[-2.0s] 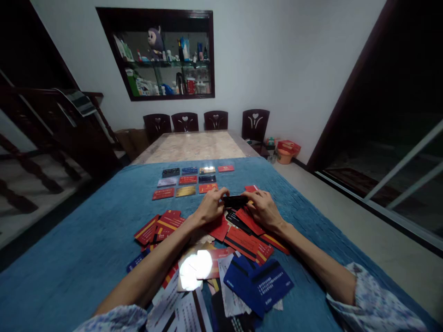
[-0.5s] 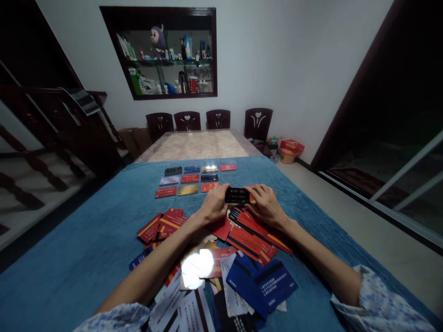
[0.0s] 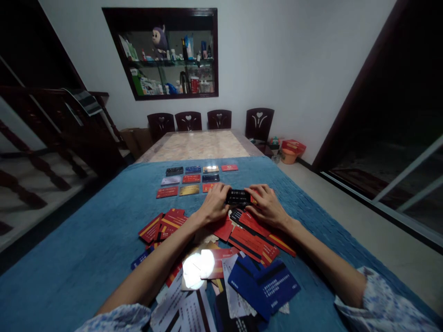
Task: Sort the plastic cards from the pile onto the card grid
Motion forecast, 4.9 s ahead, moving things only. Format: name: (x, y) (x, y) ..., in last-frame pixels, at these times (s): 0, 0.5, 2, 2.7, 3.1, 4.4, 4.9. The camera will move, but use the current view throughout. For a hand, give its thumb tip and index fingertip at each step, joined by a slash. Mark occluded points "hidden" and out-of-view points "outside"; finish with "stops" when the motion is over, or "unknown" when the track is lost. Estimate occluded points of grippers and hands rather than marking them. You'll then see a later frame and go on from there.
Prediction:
black card with white lettering: (238, 197) (237, 200) (187, 188) (178, 175) (175, 172) stops
left hand: (230, 205)/(234, 192) (227, 206)/(232, 195) (180, 197)/(184, 190) (172, 183)/(175, 177) (169, 178)/(172, 173) (169, 178)/(175, 174) (170, 176)/(173, 167)
right hand: (247, 204)/(243, 190) (247, 206)/(241, 192) (198, 195)/(196, 186) (185, 182)/(185, 175) (183, 176)/(183, 171) (183, 178)/(183, 172) (183, 174)/(182, 167)

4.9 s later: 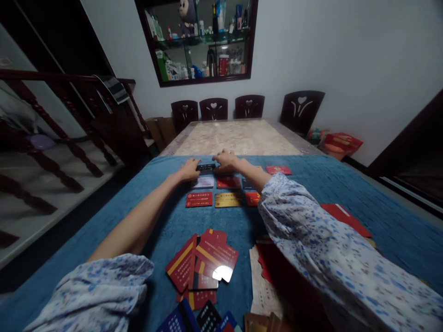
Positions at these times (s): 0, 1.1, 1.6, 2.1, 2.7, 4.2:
left hand: (198, 173)/(201, 162) (231, 207)/(233, 211) (247, 236)/(254, 238) (252, 238)/(256, 240) (260, 246)/(260, 243) (313, 257)/(307, 232)
right hand: (214, 172)/(212, 162) (249, 200)/(246, 200) (268, 258)/(267, 238) (297, 292)/(278, 252) (299, 287)/(280, 248) (338, 237)/(321, 220)

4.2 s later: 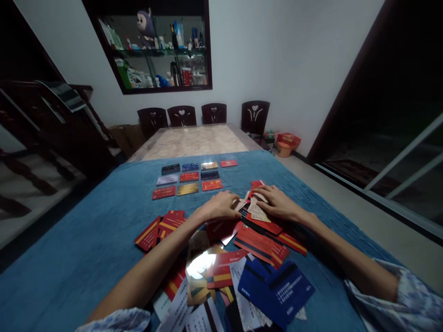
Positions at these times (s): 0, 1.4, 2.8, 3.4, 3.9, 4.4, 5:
left hand: (239, 214)/(240, 202) (230, 226)/(243, 223) (235, 224)/(237, 226) (223, 219)/(227, 222) (230, 219)/(229, 220) (231, 220)/(230, 211) (233, 220)/(234, 210)
right hand: (257, 201)/(251, 194) (256, 216)/(242, 210) (251, 217)/(244, 216) (248, 215)/(242, 214) (250, 213)/(248, 216) (247, 215)/(244, 210) (247, 216)/(241, 204)

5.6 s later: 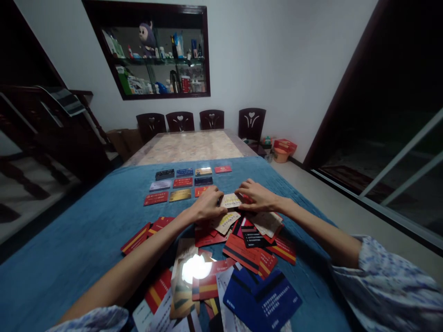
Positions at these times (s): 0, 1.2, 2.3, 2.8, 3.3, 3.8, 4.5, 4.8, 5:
cream card with gold print: (230, 200) (227, 177) stops
black card with white lettering: (253, 238) (253, 238) (253, 238) (253, 238) (253, 238) (253, 236) (242, 227) (244, 225) (244, 218)
left hand: (225, 210)/(223, 203) (221, 185)/(219, 183) (219, 184)/(221, 182) (224, 186)/(226, 183) (246, 223)/(245, 217) (252, 248)/(250, 234) (233, 231)/(228, 227) (233, 223)/(227, 231) (231, 217)/(226, 228)
right hand: (239, 208)/(236, 199) (232, 184)/(233, 181) (231, 183)/(229, 176) (243, 194)/(241, 190) (251, 216)/(252, 215) (260, 224)/(253, 222) (252, 236)/(247, 226) (254, 221)/(245, 223) (252, 219)/(247, 222)

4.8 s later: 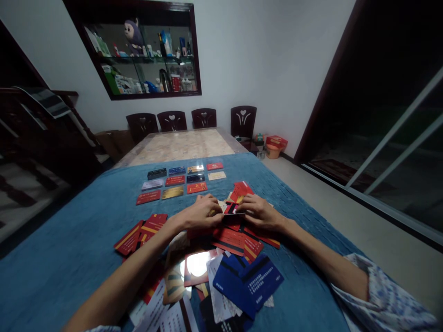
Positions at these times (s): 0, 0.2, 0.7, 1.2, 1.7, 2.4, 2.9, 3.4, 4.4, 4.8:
black card with white lettering: (233, 218) (234, 211) (232, 208) (230, 205) (229, 202) (225, 199) (226, 201) stops
left hand: (223, 216)/(218, 224) (221, 210)/(216, 221) (216, 210)/(223, 216) (212, 211)/(225, 212) (219, 207)/(224, 211) (219, 204)/(223, 203) (213, 200)/(219, 194) (211, 208)/(220, 200) stops
right hand: (242, 213)/(235, 215) (241, 211)/(237, 214) (242, 209)/(240, 213) (242, 206)/(242, 209) (238, 202)/(235, 201) (236, 204)/(232, 204) (236, 202)/(232, 201) (236, 204)/(230, 199) (235, 211)/(228, 194) (232, 211)/(227, 195)

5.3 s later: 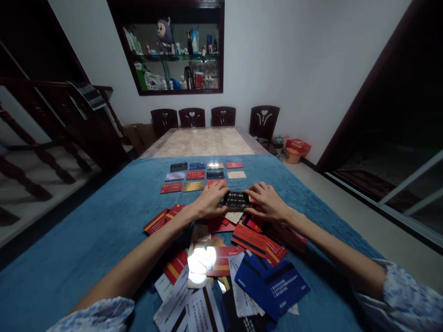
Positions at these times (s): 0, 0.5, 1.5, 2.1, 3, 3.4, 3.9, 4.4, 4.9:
black card with white lettering: (236, 201) (221, 196) (187, 182) (181, 170) stops
left hand: (226, 207)/(231, 195) (211, 204)/(216, 193) (180, 190)/(183, 179) (174, 177)/(176, 172) (172, 172)/(176, 169) (173, 173)/(177, 171) (173, 173)/(177, 171) (173, 174)/(179, 170) (166, 176)/(169, 169)
right hand: (245, 208)/(241, 193) (230, 204)/(225, 190) (195, 188)/(194, 178) (187, 177)/(187, 169) (186, 171)/(186, 166) (187, 172)/(187, 166) (188, 173)/(187, 168) (188, 173)/(187, 169) (185, 170)/(182, 163)

